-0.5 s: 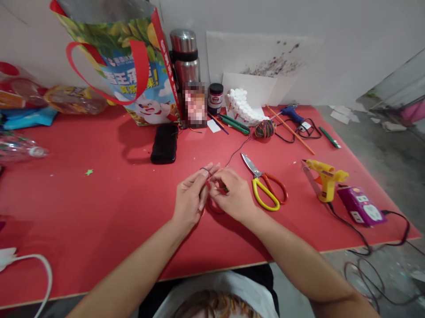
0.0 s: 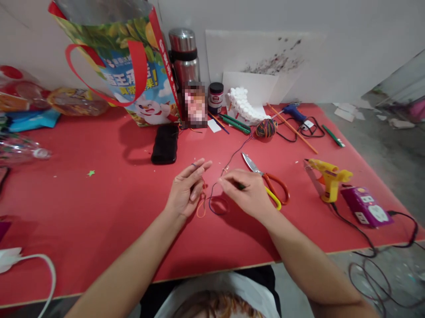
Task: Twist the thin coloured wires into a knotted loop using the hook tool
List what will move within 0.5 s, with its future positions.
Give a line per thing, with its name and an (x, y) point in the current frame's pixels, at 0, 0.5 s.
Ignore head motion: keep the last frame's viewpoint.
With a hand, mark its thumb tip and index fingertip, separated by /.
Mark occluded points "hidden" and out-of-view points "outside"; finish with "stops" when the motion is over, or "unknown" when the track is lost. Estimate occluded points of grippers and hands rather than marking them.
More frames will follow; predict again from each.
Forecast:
thin multicoloured cord: (209, 198) (198, 196)
green-handled hook tool: (238, 185) (216, 199)
left hand: (204, 168)/(203, 162) (188, 164)/(184, 154)
right hand: (219, 182)/(217, 187) (198, 205)/(207, 213)

